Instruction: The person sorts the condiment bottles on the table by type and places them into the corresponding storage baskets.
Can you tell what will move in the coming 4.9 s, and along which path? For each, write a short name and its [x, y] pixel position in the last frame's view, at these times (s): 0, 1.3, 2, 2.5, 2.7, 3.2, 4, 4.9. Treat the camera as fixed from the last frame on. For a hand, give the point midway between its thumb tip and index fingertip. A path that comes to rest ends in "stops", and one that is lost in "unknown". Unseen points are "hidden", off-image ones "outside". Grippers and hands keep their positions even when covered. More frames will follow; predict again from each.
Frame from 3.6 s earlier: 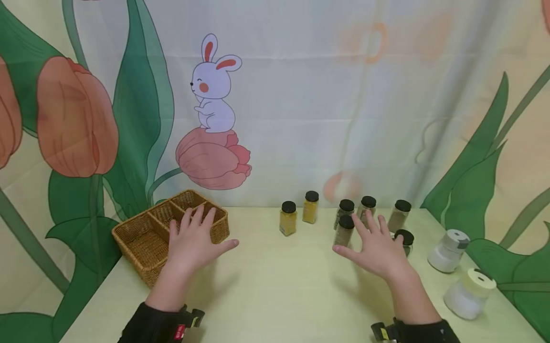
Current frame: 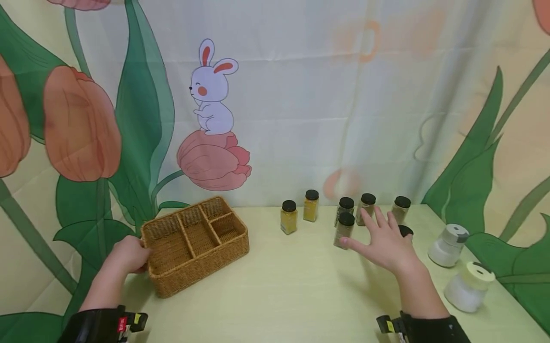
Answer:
woven divided basket: hidden [214, 253] [221, 256] [235, 263] [240, 266] [259, 271] [285, 271] [290, 268]

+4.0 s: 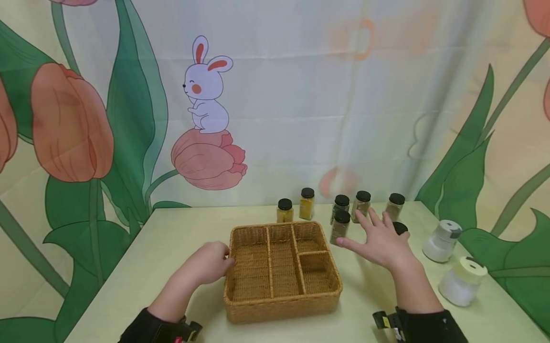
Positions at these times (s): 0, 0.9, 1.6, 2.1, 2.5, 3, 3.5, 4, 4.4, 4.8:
left hand: [232, 260] [241, 240] [240, 243] stops

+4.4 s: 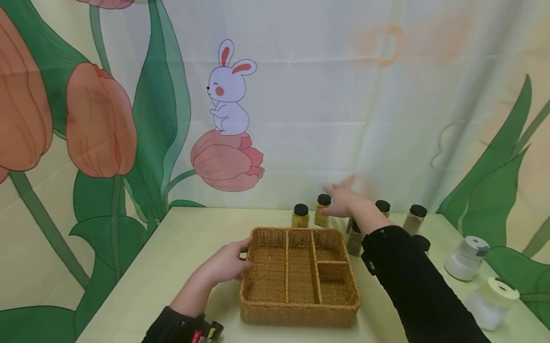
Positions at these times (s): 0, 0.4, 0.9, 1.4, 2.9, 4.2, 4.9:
yellow spice bottle with black cap: [322, 211] [321, 211] [323, 214] [323, 215] [330, 210] [336, 198] [338, 215]
right hand: [318, 197] [316, 204] [319, 208] [313, 205] [325, 194] [329, 187] [331, 202]

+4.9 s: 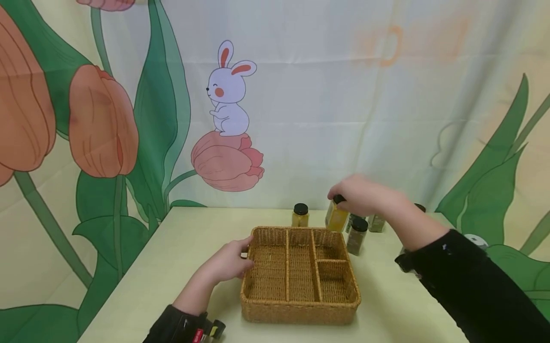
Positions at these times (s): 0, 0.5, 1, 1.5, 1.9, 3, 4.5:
yellow spice bottle with black cap: [337, 214] [332, 220] [327, 229] [326, 237] stops
right hand: [330, 201] [325, 207] [319, 217] [317, 224] [316, 229] [314, 233] [316, 207]

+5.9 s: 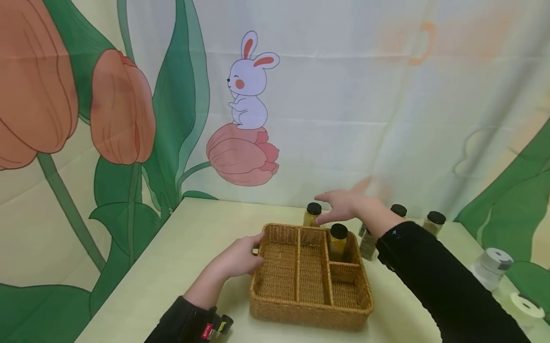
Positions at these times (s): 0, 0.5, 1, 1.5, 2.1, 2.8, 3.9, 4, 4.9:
yellow spice bottle with black cap: [312, 216] [312, 217] [317, 217] [324, 216] [332, 212] [345, 202] [361, 194] [362, 194] [365, 206]
right hand: [312, 207] [305, 211] [313, 208] [318, 206] [327, 199] [339, 189] [358, 180] [358, 180] [360, 192]

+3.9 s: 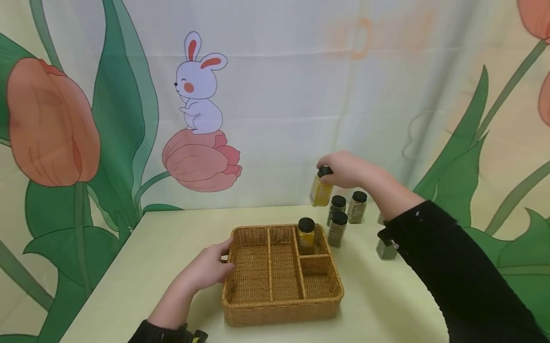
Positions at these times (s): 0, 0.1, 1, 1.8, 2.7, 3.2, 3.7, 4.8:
yellow spice bottle with black cap: [321, 188] [322, 187] [325, 199] [326, 211] [318, 224] [314, 228] [312, 231] [309, 239]
right hand: [317, 174] [317, 175] [320, 187] [320, 203] [311, 212] [309, 216] [306, 220] [302, 233]

